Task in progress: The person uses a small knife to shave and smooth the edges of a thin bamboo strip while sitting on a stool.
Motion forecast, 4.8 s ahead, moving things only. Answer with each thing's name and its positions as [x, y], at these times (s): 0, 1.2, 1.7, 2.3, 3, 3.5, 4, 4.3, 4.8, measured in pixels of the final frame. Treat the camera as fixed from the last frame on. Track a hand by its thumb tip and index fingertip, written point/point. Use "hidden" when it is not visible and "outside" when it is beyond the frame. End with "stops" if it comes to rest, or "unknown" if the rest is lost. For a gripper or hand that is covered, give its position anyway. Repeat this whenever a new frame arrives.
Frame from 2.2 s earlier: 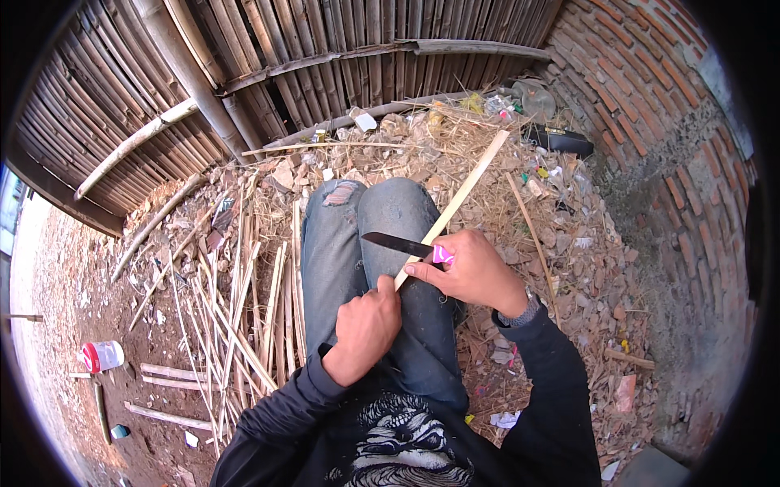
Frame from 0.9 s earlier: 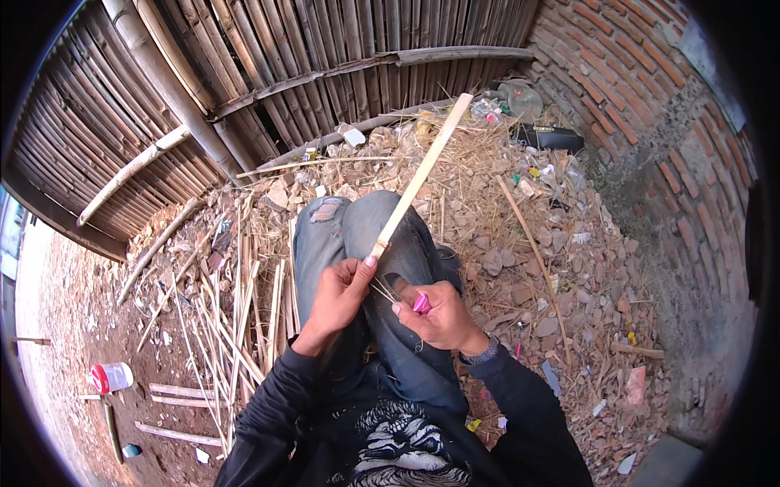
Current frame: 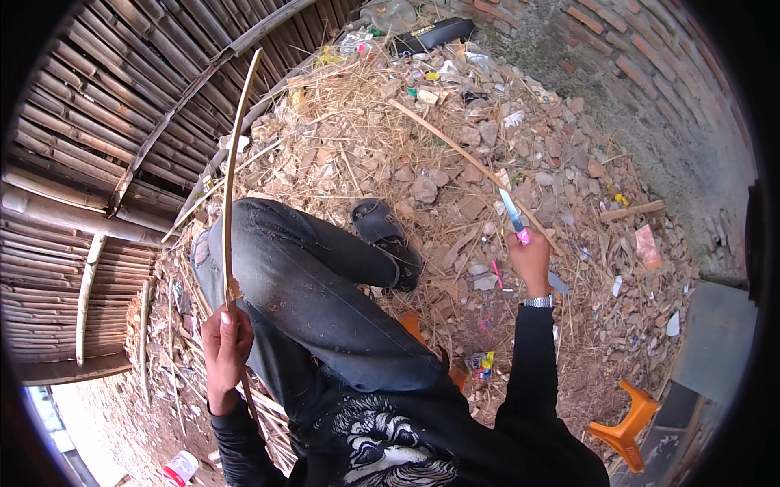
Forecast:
small knife with pink handle: [517, 222] [516, 203] [307, 287] [358, 101] [284, 278] [283, 282] [287, 225] [293, 215] [286, 283]
thin flat bamboo strip: [229, 286] [264, 310] [289, 301] [288, 306] [285, 293] [287, 289] stops
left hand: [222, 309]/[244, 334] [254, 333]/[278, 357] [280, 326]/[296, 351] [281, 331]/[294, 348] [280, 318]/[292, 334] [287, 313]/[289, 327] [298, 309]/[290, 326] stops
right hand: [511, 234]/[517, 242] [513, 213]/[507, 219] [312, 292]/[345, 289] [353, 109]/[382, 123] [291, 269]/[316, 271] [292, 277]/[313, 278] [294, 232]/[318, 235] [297, 214]/[322, 226] [293, 284]/[314, 285]

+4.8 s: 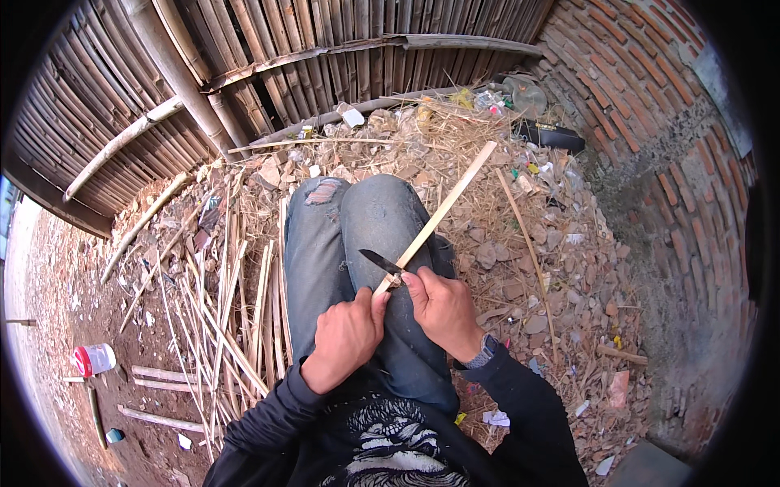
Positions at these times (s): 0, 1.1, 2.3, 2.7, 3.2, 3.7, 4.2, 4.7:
small knife with pink handle: [396, 270] [427, 208] [405, 245] [458, 172] [453, 169] [407, 231] [440, 221] [416, 233]
thin flat bamboo strip: [392, 275] [386, 266] [391, 264] [401, 252] [397, 248] [401, 248] [412, 249] [411, 248]
left hand: [384, 296]/[365, 308] [374, 280]/[361, 322] [379, 280]/[367, 320] [370, 311]/[362, 317] [334, 333]/[331, 314] [339, 329]/[339, 315] [337, 327]/[344, 304] [333, 326]/[340, 302]
right hand: [407, 276]/[418, 286] [436, 210]/[439, 225] [415, 247]/[418, 265] [432, 185]/[445, 201] [464, 172]/[465, 194] [419, 235]/[423, 252] [423, 232]/[452, 253] [422, 248]/[439, 247]

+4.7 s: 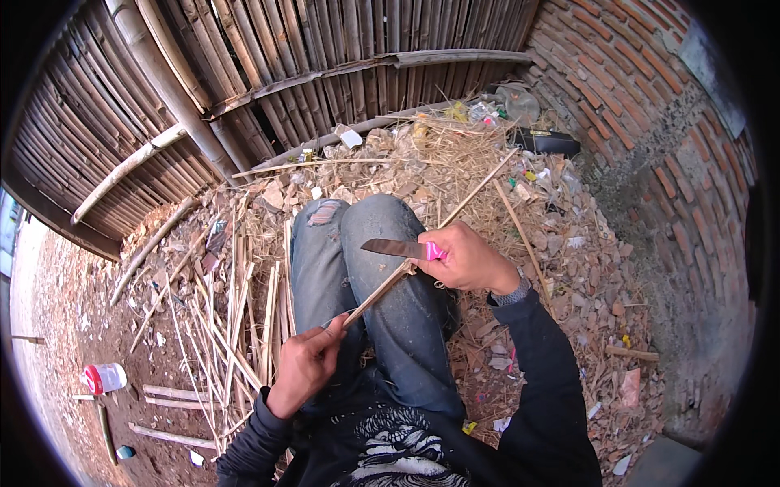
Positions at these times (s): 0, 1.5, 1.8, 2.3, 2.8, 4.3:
small knife with pink handle: [412, 250] [397, 255] [457, 169] [408, 268] [449, 214] [443, 233]
thin flat bamboo strip: [408, 264] [392, 265] [391, 260] [388, 263] [386, 255] [392, 257]
left hand: [338, 340]/[344, 317] [335, 346]/[340, 337] [337, 343]/[345, 336] [340, 342]/[343, 332] [339, 341]/[337, 326] [340, 341]/[337, 327]
right hand: [418, 263]/[434, 261] [411, 252]/[426, 268] [464, 171]/[469, 194] [418, 262]/[427, 286] [457, 218]/[467, 238] [439, 244]/[446, 262]

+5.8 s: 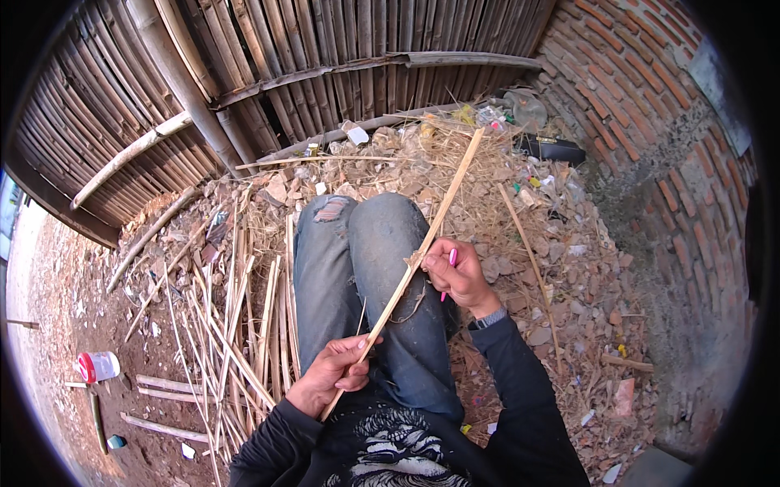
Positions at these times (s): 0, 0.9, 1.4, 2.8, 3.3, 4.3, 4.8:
small knife with pink handle: [451, 261] [431, 267] [434, 253] [473, 218] [462, 216] [457, 217] [446, 218]
thin flat bamboo strip: [414, 262] [405, 256] [402, 262] [408, 262] [409, 267] [405, 263] [63, 168]
left hand: [361, 345]/[380, 342] [368, 342]/[379, 331] [372, 343]/[380, 335] [370, 348]/[372, 332] [325, 296]/[316, 245] [374, 324]/[358, 302] [37, 146]/[38, 139]
right hand: [428, 259]/[432, 272] [435, 274]/[436, 270] [432, 278]/[438, 271] [450, 238]/[455, 228] [431, 223]/[441, 231] [425, 221]/[428, 235] [423, 227]/[420, 227]

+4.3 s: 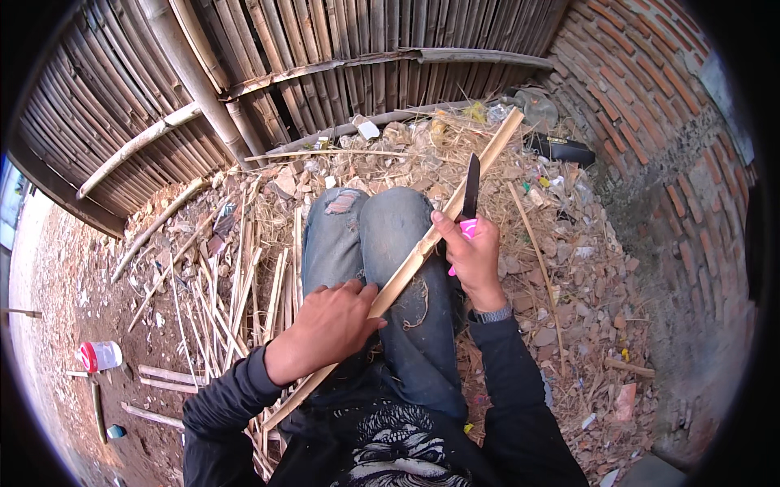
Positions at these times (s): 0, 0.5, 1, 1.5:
small knife with pink handle: [469, 213] [459, 214] [450, 201] [510, 205]
thin flat bamboo strip: [416, 258] [70, 154] [349, 204] [424, 222]
left hand: [383, 319]/[368, 296] [43, 132]/[44, 125] [289, 210]/[311, 189] [327, 317]/[305, 281]
right hand: [437, 217]/[440, 231] [436, 222]/[433, 222] [428, 196]/[427, 206] [486, 196]/[492, 210]

